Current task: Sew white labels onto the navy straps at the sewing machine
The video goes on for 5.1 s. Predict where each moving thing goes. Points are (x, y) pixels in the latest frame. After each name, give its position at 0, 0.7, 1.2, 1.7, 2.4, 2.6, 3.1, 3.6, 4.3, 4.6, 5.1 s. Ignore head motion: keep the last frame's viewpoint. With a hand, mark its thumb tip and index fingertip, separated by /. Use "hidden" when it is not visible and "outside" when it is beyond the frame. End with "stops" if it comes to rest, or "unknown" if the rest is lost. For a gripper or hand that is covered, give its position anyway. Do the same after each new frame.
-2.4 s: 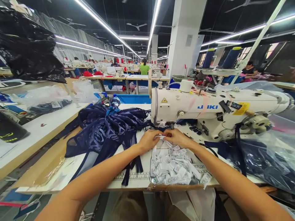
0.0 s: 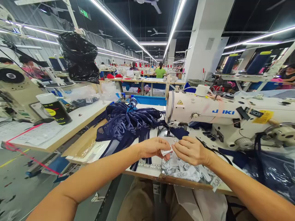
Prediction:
white label: (166, 152) (169, 145) (168, 145) (180, 138) (170, 138) (183, 137) (162, 142) (164, 138) (164, 138) (161, 138) hidden
navy lace bra with straps: (144, 134) (144, 134) (144, 134) (142, 148) (154, 133) (155, 135) (148, 138) (148, 138) (150, 138) (148, 136) (155, 136)
left hand: (175, 148)/(170, 154) (167, 146)/(165, 152) (167, 146)/(164, 152) (143, 144)/(145, 146) (160, 133)/(161, 135) (165, 133)/(161, 137) (166, 140)/(163, 144) (165, 141)/(163, 143) (165, 140)/(162, 142) (160, 139)/(157, 141) (168, 136)/(166, 139)
right hand: (177, 152)/(173, 152) (173, 143)/(176, 148) (169, 146)/(171, 148) (185, 137)/(189, 142) (174, 136)/(179, 139) (185, 135)/(190, 140) (165, 139)/(168, 141) (165, 138)/(169, 140) (165, 138)/(167, 140) (180, 137)/(179, 136) (194, 122)/(189, 121)

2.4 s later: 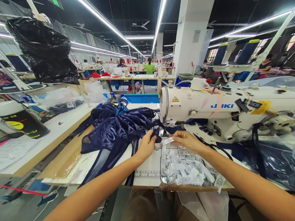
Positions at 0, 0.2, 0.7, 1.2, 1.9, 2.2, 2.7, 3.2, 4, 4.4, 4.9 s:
white label: (168, 141) (181, 138) (160, 147) (161, 143) (161, 142) (158, 142) hidden hidden hidden hidden hidden
navy lace bra with straps: (150, 136) (151, 138) (143, 144) (143, 143) (145, 143) (143, 140) (151, 137) (142, 145) (141, 144) stops
small navy fastener tab: hidden hidden hidden hidden hidden hidden hidden hidden (175, 135) (167, 137) (166, 137)
left hand: (156, 137)/(157, 139) (161, 136)/(158, 141) (165, 146)/(161, 150) (163, 146)/(161, 148) (163, 145)/(160, 147) (157, 143)/(154, 146) (165, 138)/(163, 141) (163, 142)/(160, 144) (161, 141)/(160, 144) stops
right hand: (172, 138)/(177, 140) (183, 136)/(189, 140) (162, 144)/(166, 146) (163, 143)/(167, 145) (163, 142)/(165, 144) (178, 137)/(177, 136) (191, 119)/(185, 118) (183, 130)/(183, 134) (176, 138)/(177, 141) (169, 136)/(170, 141) (168, 136)/(169, 141)

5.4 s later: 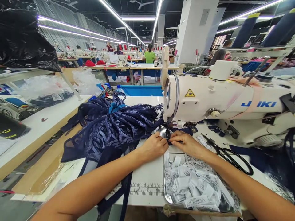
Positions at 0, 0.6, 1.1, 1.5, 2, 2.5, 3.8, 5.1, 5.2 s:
navy lace bra with straps: (138, 146) (140, 144) (143, 145) (143, 145) (147, 138) (149, 131) (149, 130) (148, 127) (149, 125)
small navy fastener tab: (169, 141) (170, 141) (170, 135) (170, 134) (171, 132) (169, 133) (168, 133) (172, 134) (172, 132)
left hand: (165, 144)/(164, 146) (164, 149)/(165, 150) (169, 145)/(169, 146) (169, 144)/(171, 144) (170, 141)/(170, 142) (160, 138)/(166, 140) (159, 141)/(168, 138) (158, 132)/(159, 130) (159, 131)/(161, 128)
right hand: (172, 142)/(168, 144) (180, 143)/(171, 142) (182, 138)/(170, 135) (181, 138)/(170, 134) (180, 136)/(170, 132) (175, 142)/(170, 138) (176, 140)/(170, 139) (177, 139)/(176, 135) (180, 141)/(178, 139)

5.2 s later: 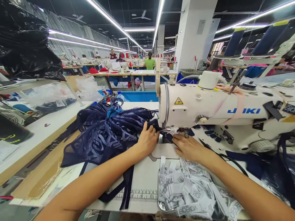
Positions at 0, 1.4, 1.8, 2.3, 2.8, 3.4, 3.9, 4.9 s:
white label: hidden hidden hidden (198, 146) (200, 145) (186, 158) (156, 152) (156, 154)
navy lace bra with straps: (147, 130) (143, 129) (139, 125) (140, 122) stops
navy lace bra with straps: hidden (122, 160) (122, 160) (135, 154) (137, 156) (122, 152) (109, 166) (122, 158)
left hand: (156, 137)/(158, 133) (159, 133)/(160, 132) (150, 137)/(148, 138) (137, 167)/(142, 168) (141, 156)/(142, 161) (161, 144)/(157, 146) (158, 146)/(158, 155) (157, 156)/(154, 159)
right hand: (176, 147)/(174, 145) (175, 145)/(171, 146) (178, 141)/(177, 142) (186, 126)/(185, 132) (207, 151)/(204, 150) (190, 153)/(187, 147) (160, 145)/(163, 149) (163, 152)/(163, 153)

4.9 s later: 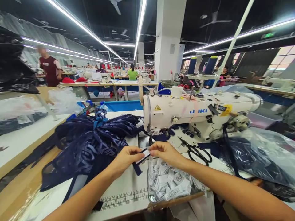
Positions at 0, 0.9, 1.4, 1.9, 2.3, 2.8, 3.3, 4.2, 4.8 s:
white label: (145, 155) (148, 139) hidden hidden hidden hidden hidden hidden hidden
navy lace bra with straps: (118, 155) (124, 145) (114, 153) (112, 154) (112, 153) stops
small navy fastener tab: hidden (173, 129) (158, 148) (155, 149) (155, 148) (153, 153) (155, 154) (157, 156) (154, 150)
left hand: (145, 155)/(143, 159) (148, 148)/(148, 153) (146, 154)/(144, 156) (145, 155)/(143, 157) (145, 154)/(145, 157) (149, 157)/(148, 161) (149, 158)/(148, 160) (149, 159)/(150, 162) (144, 152)/(145, 154)
right hand: (151, 152)/(151, 153) (176, 131)/(175, 132) (167, 145)/(160, 144) (155, 150)/(156, 151) (157, 148)/(158, 152) (155, 149)/(154, 152) (154, 148)/(154, 151) (158, 150)/(158, 152) (160, 151)/(154, 153)

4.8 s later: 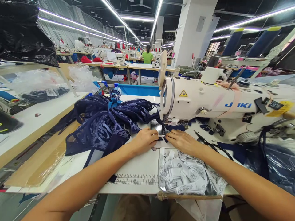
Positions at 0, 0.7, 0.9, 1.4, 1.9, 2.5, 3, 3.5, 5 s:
small navy fastener tab: (166, 139) (174, 137) (182, 143) (200, 145) (201, 136) hidden hidden hidden hidden
small navy fastener tab: hidden hidden hidden hidden hidden (186, 127) (173, 138) (173, 139) (163, 140)
left hand: (156, 139)/(157, 141) (152, 133)/(154, 136) (153, 134)/(155, 137) (155, 133)/(156, 136) (159, 135)/(159, 139) (159, 137)/(158, 141) (158, 138)/(156, 142) (159, 139)/(156, 143) (158, 144)/(155, 145)
right hand: (172, 141)/(166, 142) (176, 136)/(172, 138) (179, 138)/(175, 139) (203, 141)/(194, 139) (202, 130)/(201, 131) (187, 130)/(185, 129) (177, 139)/(176, 140) (175, 138)/(174, 142) (171, 144)/(165, 145)

